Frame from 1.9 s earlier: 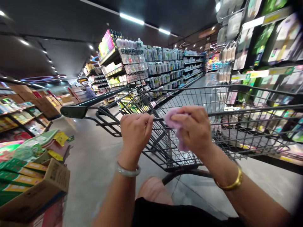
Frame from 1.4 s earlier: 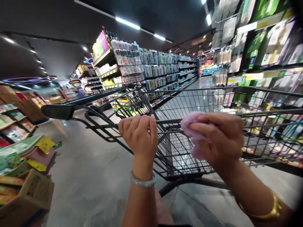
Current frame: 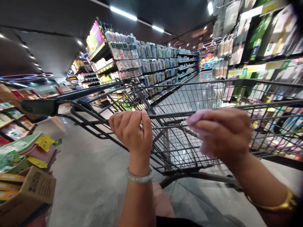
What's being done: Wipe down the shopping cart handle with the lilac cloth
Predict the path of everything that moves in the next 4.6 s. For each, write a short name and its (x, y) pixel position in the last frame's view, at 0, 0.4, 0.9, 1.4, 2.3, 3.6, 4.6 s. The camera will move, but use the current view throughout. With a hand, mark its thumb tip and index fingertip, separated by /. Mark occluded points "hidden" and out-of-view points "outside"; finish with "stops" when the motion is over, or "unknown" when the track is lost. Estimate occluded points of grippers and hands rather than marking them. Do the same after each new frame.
black wire shopping cart: (173, 128) (175, 128) (180, 126) (183, 125) (179, 129) (190, 123) (195, 124)
lilac cloth: (199, 125) (189, 128) (197, 127) (205, 127) hidden (251, 112) (265, 115)
left hand: (144, 113)/(146, 121) (154, 114)/(157, 113) (167, 115)/(172, 112) (168, 115)/(173, 113) (170, 115)/(174, 113) (165, 104)/(168, 106) (209, 103)/(204, 106)
right hand: (198, 128)/(196, 125) (191, 132)/(189, 129) (199, 128)/(197, 124) (212, 125)/(207, 121) unknown

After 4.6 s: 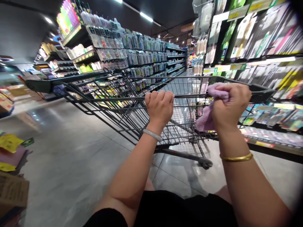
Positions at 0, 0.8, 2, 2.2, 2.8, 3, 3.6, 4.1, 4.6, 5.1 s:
lilac cloth: (212, 106) (206, 106) (192, 110) (181, 114) (181, 116) (182, 117) (183, 119) (189, 117) (192, 116) (211, 106)
right hand: (217, 98)/(214, 92) (212, 101)/(207, 95) (194, 108)/(189, 103) (185, 111)/(180, 108) (174, 120)/(171, 120) (181, 116)/(177, 115) (184, 117)/(179, 116) (190, 114)/(186, 112) (194, 113)/(190, 110) (217, 102)/(215, 95)

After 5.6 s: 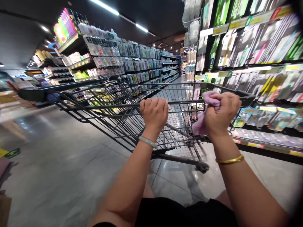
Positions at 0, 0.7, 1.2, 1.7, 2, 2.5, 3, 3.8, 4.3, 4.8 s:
black wire shopping cart: (160, 120) (160, 120) (162, 120) (157, 120) (156, 120) (154, 119) (155, 120) (151, 121) stops
lilac cloth: (206, 110) (191, 113) (193, 113) (210, 111) (190, 112) (183, 121) (181, 124) (184, 119) (190, 117) (194, 118)
left hand: (167, 103)/(164, 105) (165, 104)/(164, 106) (158, 102)/(158, 105) (180, 106)/(182, 104) (173, 106)/(172, 106) (164, 106)/(164, 107) (161, 106)/(161, 107) (162, 108)/(162, 108) (163, 108)/(162, 108) (161, 106)/(159, 110)
right hand: (210, 106)/(208, 99) (197, 109)/(193, 103) (198, 110)/(194, 105) (214, 104)/(212, 98) (196, 112)/(191, 107) (174, 125)/(168, 123) (170, 129)/(165, 129) (182, 118)/(180, 117) (191, 116)/(188, 112) (198, 114)/(192, 109)

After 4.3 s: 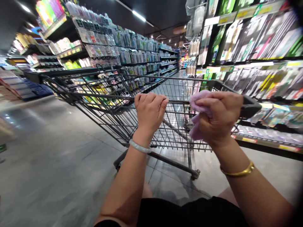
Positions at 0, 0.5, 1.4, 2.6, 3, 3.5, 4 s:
black wire shopping cart: (154, 115) (155, 115) (154, 114) (161, 115) (161, 115) (160, 115) (163, 113)
lilac cloth: (198, 110) (202, 112) (210, 110) (199, 116) (202, 116) (216, 121) (202, 129)
left hand: (167, 100)/(166, 101) (166, 98)/(163, 103) (187, 106)/(187, 103) (175, 98)/(171, 109) (164, 97)/(163, 107) (193, 109)/(191, 113) (178, 102)/(175, 112)
right hand: (199, 109)/(197, 105) (207, 107)/(202, 101) (211, 102)/(208, 95) (210, 113)/(202, 110) (212, 115)/(204, 113) (221, 108)/(215, 105) (210, 119)/(202, 117)

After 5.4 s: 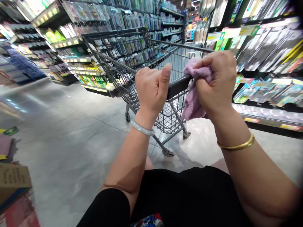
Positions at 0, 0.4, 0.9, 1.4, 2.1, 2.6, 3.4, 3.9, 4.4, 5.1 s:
lilac cloth: (195, 86) (180, 84) (185, 83) (190, 82) (167, 102) (167, 106) (167, 108) (168, 107) (171, 105) (186, 93)
left hand: (168, 68)/(163, 90) (155, 67)/(154, 88) (159, 67)/(150, 89) (157, 68)/(148, 89) (156, 68)/(147, 88) (152, 67)/(144, 88) (156, 68)/(154, 79) (163, 73)/(161, 78) (158, 71)/(155, 79) (166, 69)/(167, 76)
right hand: (196, 79)/(191, 73) (179, 83)/(174, 71) (185, 77)/(179, 68) (190, 78)/(188, 66) (162, 109)/(157, 110) (162, 113)/(158, 115) (169, 108)/(165, 108) (172, 106)/(167, 105) (175, 102)/(170, 101) (188, 88)/(184, 84)

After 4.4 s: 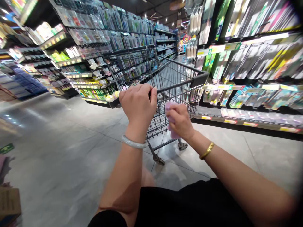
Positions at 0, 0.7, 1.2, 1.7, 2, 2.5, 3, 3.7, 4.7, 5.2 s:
black wire shopping cart: (154, 96) (153, 96) (151, 96) (148, 97) (146, 97) (144, 97) (141, 98) (141, 98) (138, 99) (136, 99)
lilac cloth: (170, 116) (183, 104) (189, 99) (186, 98) (173, 102) (171, 103) (173, 102) (185, 97) (164, 106) (168, 104)
left hand: (156, 88)/(153, 94) (163, 87)/(164, 92) (164, 89)/(162, 94) (157, 88)/(155, 95) (160, 91)/(157, 98) (153, 92)/(151, 100) (159, 91)/(156, 94) (161, 90)/(154, 100) (152, 93)/(146, 103) (156, 91)/(145, 103)
right hand: (173, 113)/(169, 113) (185, 100)/(180, 97) (191, 92)/(187, 90) (187, 93)/(183, 90) (179, 99)/(173, 98) (175, 99)/(168, 100) (178, 100)/(172, 98) (187, 93)/(183, 89) (169, 102)/(163, 100) (175, 99)/(169, 96)

